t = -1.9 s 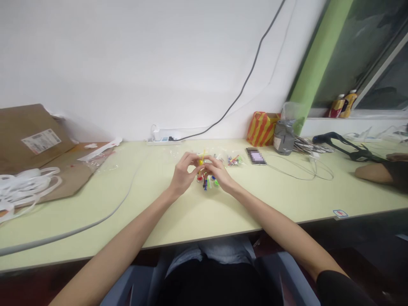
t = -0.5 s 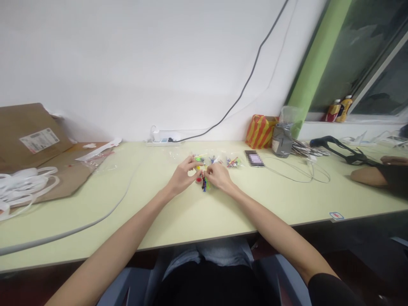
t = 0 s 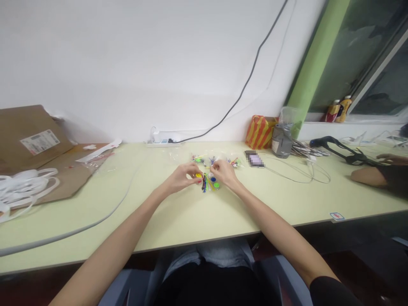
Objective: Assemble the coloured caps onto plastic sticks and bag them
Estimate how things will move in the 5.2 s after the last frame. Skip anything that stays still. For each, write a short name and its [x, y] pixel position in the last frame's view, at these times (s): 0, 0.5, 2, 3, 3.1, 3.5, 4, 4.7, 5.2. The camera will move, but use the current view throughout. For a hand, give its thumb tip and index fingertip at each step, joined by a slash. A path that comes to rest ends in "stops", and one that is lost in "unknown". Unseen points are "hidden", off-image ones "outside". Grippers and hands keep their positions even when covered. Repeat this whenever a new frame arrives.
yellow cap: [198, 176] [199, 187] hidden hidden hidden hidden hidden [195, 181] [195, 181]
left hand: [203, 179]/[204, 177] [199, 190]/[201, 187] [211, 186]/[218, 175] [220, 181]/[218, 167] [220, 182]/[218, 168] [217, 178]/[215, 166] [216, 177]/[215, 165] [199, 163]/[203, 154] [198, 188]/[197, 158]
right hand: [213, 168]/[213, 173] [214, 167]/[214, 172] [217, 165]/[213, 157] [226, 158]/[223, 151] [226, 159]/[223, 152] [225, 160]/[222, 154] [223, 162]/[220, 155] [211, 180]/[207, 159] [208, 190]/[203, 164]

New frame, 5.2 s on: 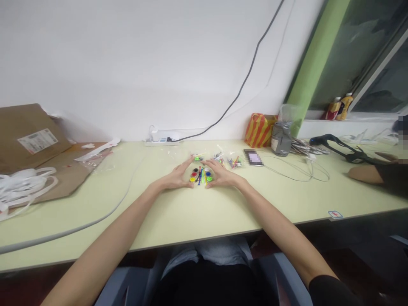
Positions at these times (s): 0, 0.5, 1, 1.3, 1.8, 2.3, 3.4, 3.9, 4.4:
clear plastic bag: [197, 157] [197, 157] [197, 157] [196, 157] [196, 153] [198, 159] [182, 131] [208, 143] hidden
black plastic stick: hidden hidden hidden hidden hidden hidden [175, 156] [176, 170] [176, 170]
black cap: hidden hidden hidden hidden hidden hidden [177, 159] [178, 170] [178, 170]
left hand: [196, 186]/[195, 157] [197, 185]/[196, 158] [191, 170]/[195, 160] [187, 172]/[192, 158] [184, 170]/[186, 154] [186, 158]/[186, 152] [169, 157]/[175, 159] [167, 158]/[166, 162] [164, 159]/[166, 160]
right hand: [206, 189]/[201, 162] [200, 189]/[196, 163] [200, 179]/[197, 162] [200, 163]/[196, 155] [207, 158]/[202, 154] [209, 157]/[210, 154] [190, 128]/[185, 115] [225, 143]/[226, 137] [210, 156]/[203, 141]

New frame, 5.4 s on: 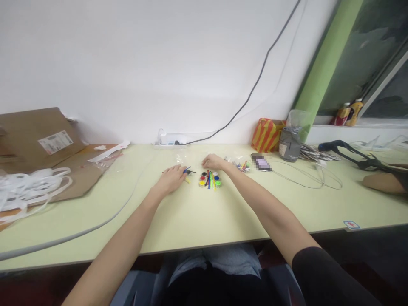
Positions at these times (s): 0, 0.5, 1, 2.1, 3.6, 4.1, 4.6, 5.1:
blue plastic stick: [186, 172] [186, 172] hidden [210, 165] [220, 164] [213, 168] stops
left hand: [186, 173]/[188, 169] [187, 175]/[189, 172] [188, 176]/[191, 173] [206, 172]/[205, 176] [210, 176]/[210, 173] [209, 178]/[203, 176] [214, 177]/[209, 175] [209, 172]/[204, 171]
right hand: [205, 167]/[203, 167] [198, 155]/[196, 157] [177, 164]/[181, 167] [209, 170]/[205, 170] [218, 165]/[217, 165] [206, 174]/[208, 173] [209, 171]/[209, 173] [209, 170]/[209, 169]

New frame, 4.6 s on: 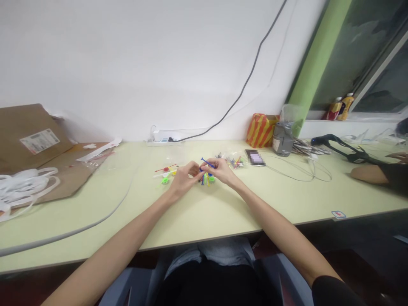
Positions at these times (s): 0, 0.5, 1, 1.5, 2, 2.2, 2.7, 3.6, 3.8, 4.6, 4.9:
blue plastic stick: [208, 163] [206, 162] [208, 163] [210, 164] [211, 165] [212, 165] [220, 167] [221, 167] [221, 167] [222, 177] [222, 178]
blue cap: [201, 167] [199, 164] [197, 166] [197, 167] [202, 165] [203, 167] [219, 169] [215, 170] stops
left hand: [206, 173]/[202, 172] [201, 168]/[197, 168] [197, 170]/[196, 171] [198, 171]/[197, 172] [204, 172]/[202, 173] [205, 175]/[204, 175] [187, 164]/[190, 164] stops
right hand: [201, 168]/[201, 169] [201, 167]/[202, 165] [230, 161]/[229, 166] [221, 160]/[219, 165] [202, 167]/[203, 166] [204, 166]/[204, 167] [221, 170]/[219, 170] [223, 163]/[221, 159] [224, 167]/[222, 165] [221, 171]/[222, 176] [219, 172]/[220, 177]

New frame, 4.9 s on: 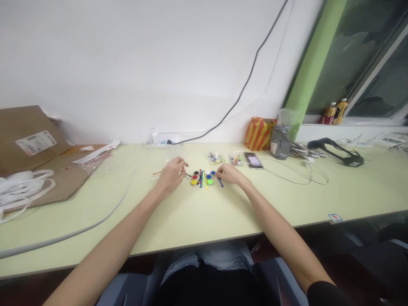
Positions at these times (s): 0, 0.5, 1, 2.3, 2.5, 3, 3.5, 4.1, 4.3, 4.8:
black plastic stick: [189, 175] [183, 172] [187, 174] [202, 165] [202, 165] [219, 166] [224, 178] stops
black cap: [182, 174] [182, 174] [182, 175] [192, 170] hidden hidden hidden hidden hidden hidden
left hand: [183, 168]/[189, 168] [173, 165]/[178, 167] [178, 173]/[182, 175] [201, 170]/[202, 168] [201, 170]/[200, 173] [191, 168]/[189, 175] [193, 170]/[191, 176] stops
right hand: [218, 175]/[219, 180] [220, 169]/[221, 175] [220, 166]/[220, 170] [199, 172]/[203, 170] [200, 172]/[203, 170] [220, 167]/[221, 171] [224, 174]/[226, 181] [224, 176]/[224, 177] [221, 173]/[223, 175] [222, 177]/[222, 179]

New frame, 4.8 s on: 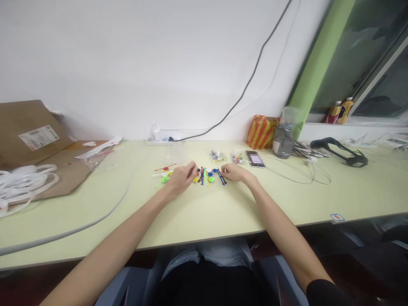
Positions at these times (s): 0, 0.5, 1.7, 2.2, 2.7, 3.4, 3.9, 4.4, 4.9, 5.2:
black cap: hidden [199, 168] [219, 174] [217, 175] stops
red plastic stick: [163, 168] [163, 168] [163, 168] hidden hidden [196, 166] [199, 167] [204, 163] [206, 166] [211, 163]
red cap: [166, 169] [166, 169] [166, 169] [168, 169] [169, 168] [195, 164] [197, 167] [201, 165] [201, 171] [198, 172]
left hand: [197, 169]/[194, 175] [202, 172]/[200, 169] [197, 170]/[201, 161] [174, 165]/[176, 161] [165, 171]/[168, 171] [199, 164]/[198, 166] [202, 167]/[196, 170] [203, 170]/[204, 163] [204, 174]/[204, 173] [196, 167]/[197, 172]
right hand: [224, 175]/[223, 177] [204, 168]/[205, 172] [221, 174]/[217, 177] [219, 172]/[214, 173] [217, 170]/[213, 173] [198, 172]/[198, 170] [200, 171]/[200, 171] [201, 167]/[204, 165] [203, 170]/[207, 172] [208, 164]/[211, 167]

